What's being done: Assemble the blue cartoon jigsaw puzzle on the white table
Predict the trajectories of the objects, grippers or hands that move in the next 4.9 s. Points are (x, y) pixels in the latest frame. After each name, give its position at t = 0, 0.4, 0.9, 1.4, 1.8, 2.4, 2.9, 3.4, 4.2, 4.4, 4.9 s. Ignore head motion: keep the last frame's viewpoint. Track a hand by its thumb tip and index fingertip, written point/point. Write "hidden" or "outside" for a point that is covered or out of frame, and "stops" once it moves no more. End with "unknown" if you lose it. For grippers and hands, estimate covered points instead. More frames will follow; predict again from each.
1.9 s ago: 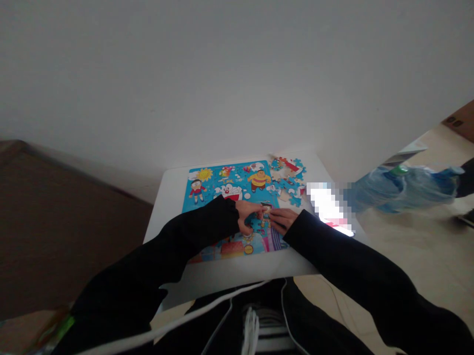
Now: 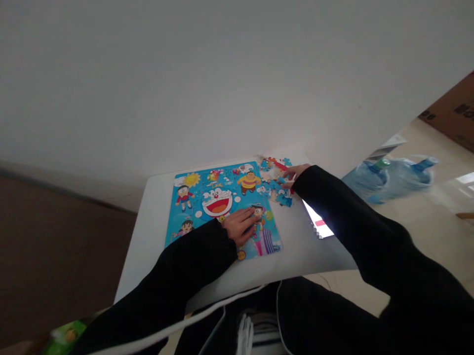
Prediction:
blue puzzle piece with white spots: (284, 181) (283, 183) (272, 198) (258, 194) stops
left hand: (254, 227)/(259, 218) (254, 227)/(259, 219) (244, 216)/(245, 216) (243, 206)/(244, 197) (245, 207)/(245, 197) (243, 206)/(244, 200) (241, 205)/(243, 199) (241, 205)/(242, 196) (243, 208)/(244, 194) stops
right hand: (283, 186)/(285, 179) (282, 192)/(281, 183) (267, 206)/(261, 197) (253, 194)/(250, 187) (252, 196)/(250, 187) (253, 195)/(253, 190) (252, 195)/(252, 189) (252, 192)/(252, 187) (255, 193)/(255, 187) (257, 194)/(257, 191) (258, 191)/(257, 185)

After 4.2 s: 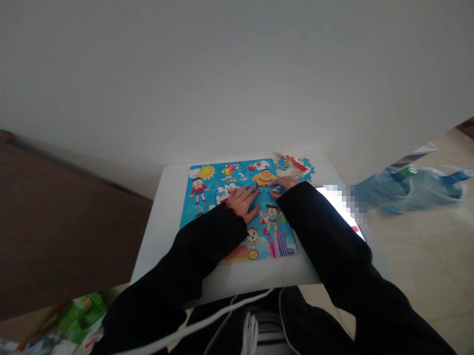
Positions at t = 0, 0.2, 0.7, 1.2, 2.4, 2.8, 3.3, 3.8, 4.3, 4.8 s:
left hand: (257, 205)/(259, 191) (259, 206)/(261, 194) (258, 205)/(260, 194) (260, 208)/(262, 195) (258, 204)/(259, 198) (256, 202)/(256, 201) (255, 201)/(255, 203) (254, 199)/(255, 200) (255, 202)/(256, 201) (257, 204)/(259, 194)
right hand: (271, 191)/(270, 185) (272, 192)/(272, 189) (273, 190)/(272, 183) (277, 190)/(278, 187) (273, 193)/(271, 188) (271, 198)/(270, 198) (270, 199)/(268, 198) (269, 195)/(266, 195) (270, 197)/(268, 197) (272, 191)/(271, 191)

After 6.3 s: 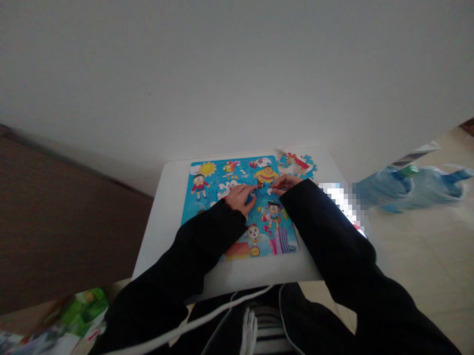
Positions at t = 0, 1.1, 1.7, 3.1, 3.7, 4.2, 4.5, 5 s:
blue puzzle piece with white spots: (271, 189) (269, 188) (261, 194) (256, 191) (258, 192) (263, 193) stops
right hand: (270, 190)/(276, 187) (269, 187)/(272, 185) (264, 195)/(263, 191) (260, 194)/(256, 187) (261, 196)/(261, 185) (268, 196)/(265, 185) (271, 194)/(269, 185) (314, 217)/(311, 215)

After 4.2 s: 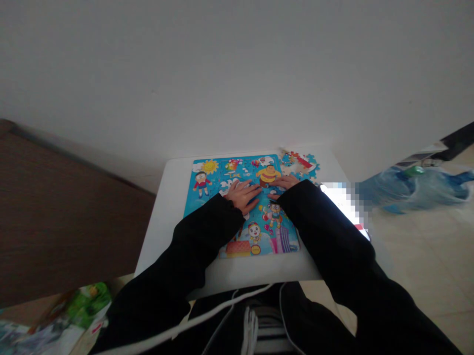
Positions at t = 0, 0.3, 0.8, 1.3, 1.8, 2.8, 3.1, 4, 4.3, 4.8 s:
small white and blue puzzle piece: hidden hidden hidden (296, 156) (295, 155) (293, 158) (283, 158) (272, 163) stops
left hand: (258, 199)/(261, 190) (257, 198)/(260, 189) (255, 197)/(259, 188) (254, 196)/(256, 187) (254, 196)/(256, 188) (251, 199)/(253, 183) (253, 190)/(256, 178) (267, 180)/(267, 171) (267, 180)/(271, 170) (266, 180)/(271, 170)
right hand: (269, 195)/(267, 184) (272, 193)/(271, 184) (316, 217)/(312, 214) (302, 157)/(301, 152) (289, 167)/(288, 150) (297, 153)/(295, 151) (282, 153)/(278, 151) (271, 164)/(271, 163) (273, 167)/(272, 163) (293, 146)/(289, 144)

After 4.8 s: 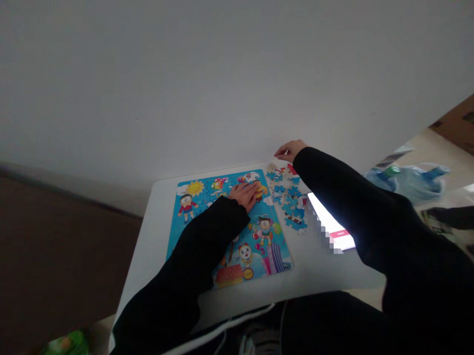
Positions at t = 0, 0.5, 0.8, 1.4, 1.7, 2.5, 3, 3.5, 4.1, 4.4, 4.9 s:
red and white cartoon mouth puzzle piece: (292, 170) (292, 170) (296, 171) (308, 162) (292, 177) (250, 210) (225, 221) (224, 220) (224, 219) (226, 217) (228, 215)
left hand: (255, 196)/(259, 185) (255, 195)/(258, 185) (255, 195)/(258, 187) (254, 194)/(256, 186) (254, 196)/(256, 187) (210, 175)/(212, 171) (221, 223)/(223, 216) (220, 224)/(223, 217) (220, 223)/(224, 218) (220, 222)/(224, 215) (221, 219)/(225, 214)

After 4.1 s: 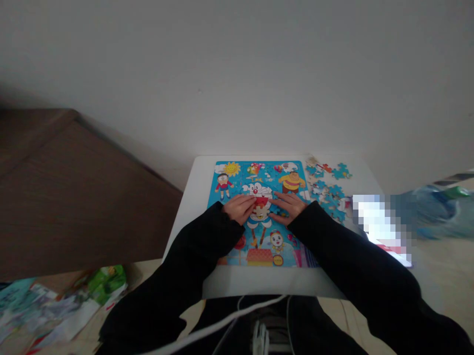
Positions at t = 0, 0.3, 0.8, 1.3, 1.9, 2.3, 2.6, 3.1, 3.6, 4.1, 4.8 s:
left hand: (255, 205)/(258, 201) (254, 204)/(257, 198) (254, 202)/(258, 198) (255, 205)/(262, 198) (255, 207)/(264, 202) (252, 205)/(260, 200) (245, 203)/(247, 203) (246, 204)/(249, 199) (250, 211)/(249, 206) (256, 224)/(255, 216) (262, 223)/(262, 218)
right hand: (272, 213)/(269, 200) (271, 212)/(268, 201) (273, 210)/(268, 200) (273, 211)/(268, 200) (267, 217)/(265, 217) (273, 229)/(270, 222) (274, 228)/(270, 219) (268, 228)/(266, 219) (266, 230)/(266, 221) (263, 223)/(262, 217) (265, 221)/(264, 218)

